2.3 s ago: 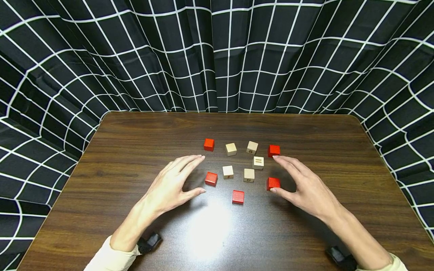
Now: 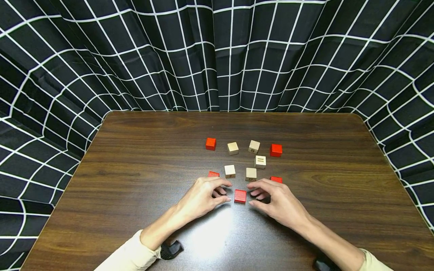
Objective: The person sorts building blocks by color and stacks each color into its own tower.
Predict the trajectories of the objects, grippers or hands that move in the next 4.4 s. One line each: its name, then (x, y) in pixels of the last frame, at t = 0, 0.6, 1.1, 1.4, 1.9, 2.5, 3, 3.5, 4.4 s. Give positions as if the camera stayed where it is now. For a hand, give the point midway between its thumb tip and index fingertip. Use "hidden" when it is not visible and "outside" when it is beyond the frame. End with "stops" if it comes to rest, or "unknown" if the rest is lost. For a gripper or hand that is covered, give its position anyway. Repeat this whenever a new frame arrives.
red wooden cube: (240, 196) (240, 196) (240, 196) (241, 196) (241, 194) (239, 190) (232, 185) (223, 182) (207, 180)
left hand: (236, 193) (237, 195) (239, 196) (240, 197) (242, 194) (239, 191) (232, 187) (223, 183) (207, 181)
right hand: (253, 196) (250, 197) (248, 198) (248, 198) (248, 196) (246, 192) (240, 188) (230, 184) (216, 183)

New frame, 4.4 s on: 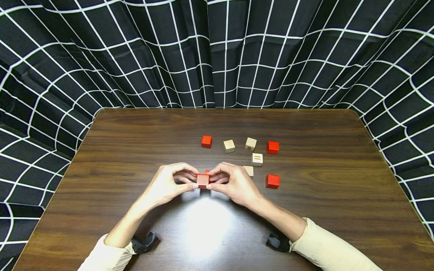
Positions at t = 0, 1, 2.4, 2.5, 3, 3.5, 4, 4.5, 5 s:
red wooden cube: (203, 181) (191, 184) (187, 188) stops
left hand: (203, 180) (190, 185) (186, 189) stops
right hand: (212, 182) (200, 186) (194, 191) (194, 192) (193, 193) (193, 193) (198, 187) (203, 181) (209, 174)

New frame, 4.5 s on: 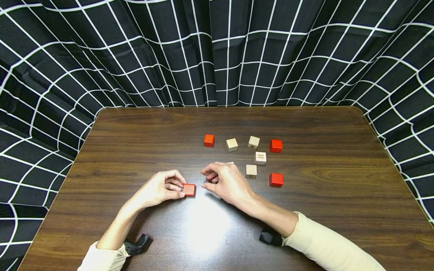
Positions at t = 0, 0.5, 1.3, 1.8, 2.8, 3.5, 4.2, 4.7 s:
red wooden cube: (212, 172) (212, 172) (212, 174) (212, 174) (211, 176) (209, 180) (205, 187) (202, 189)
right hand: (206, 181) (213, 174) (217, 174) (219, 174) (216, 176) (213, 181) (208, 187) (206, 189)

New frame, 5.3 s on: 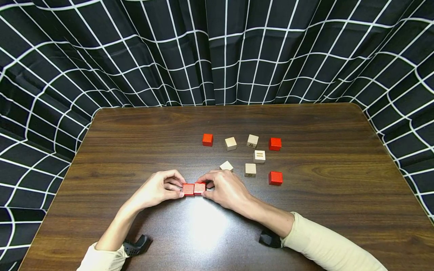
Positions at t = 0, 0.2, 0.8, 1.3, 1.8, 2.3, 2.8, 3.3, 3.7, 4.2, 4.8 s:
right hand: (204, 189) (204, 189) (203, 190) (203, 190) (204, 189) (208, 181) (215, 175) (227, 168) (238, 164) (253, 159) (268, 158)

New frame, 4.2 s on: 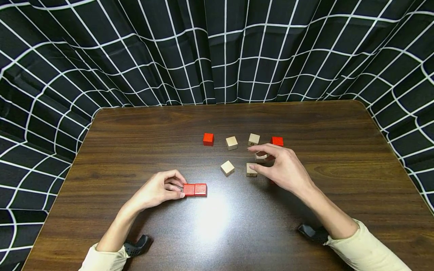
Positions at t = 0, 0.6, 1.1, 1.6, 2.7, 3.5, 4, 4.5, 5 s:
red wooden cube: (278, 178) (278, 178) (278, 178) (278, 178) (278, 177) (276, 173) (270, 170) (260, 170) (247, 172)
right hand: (254, 159) (270, 158) (277, 161) (280, 166) (281, 175) (280, 172) (273, 170) (265, 170) (251, 172)

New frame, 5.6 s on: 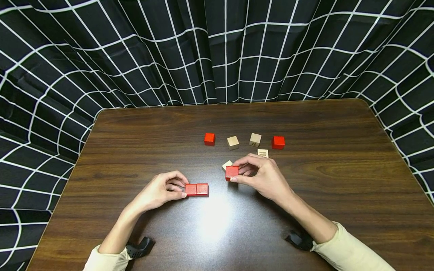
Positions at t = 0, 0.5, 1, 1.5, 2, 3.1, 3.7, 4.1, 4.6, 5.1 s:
red wooden cube: (232, 173) (220, 175) (210, 178) (203, 179) (196, 180) (191, 184) stops
right hand: (236, 174) (225, 176) (214, 179) (208, 181) (202, 182) (196, 187) stops

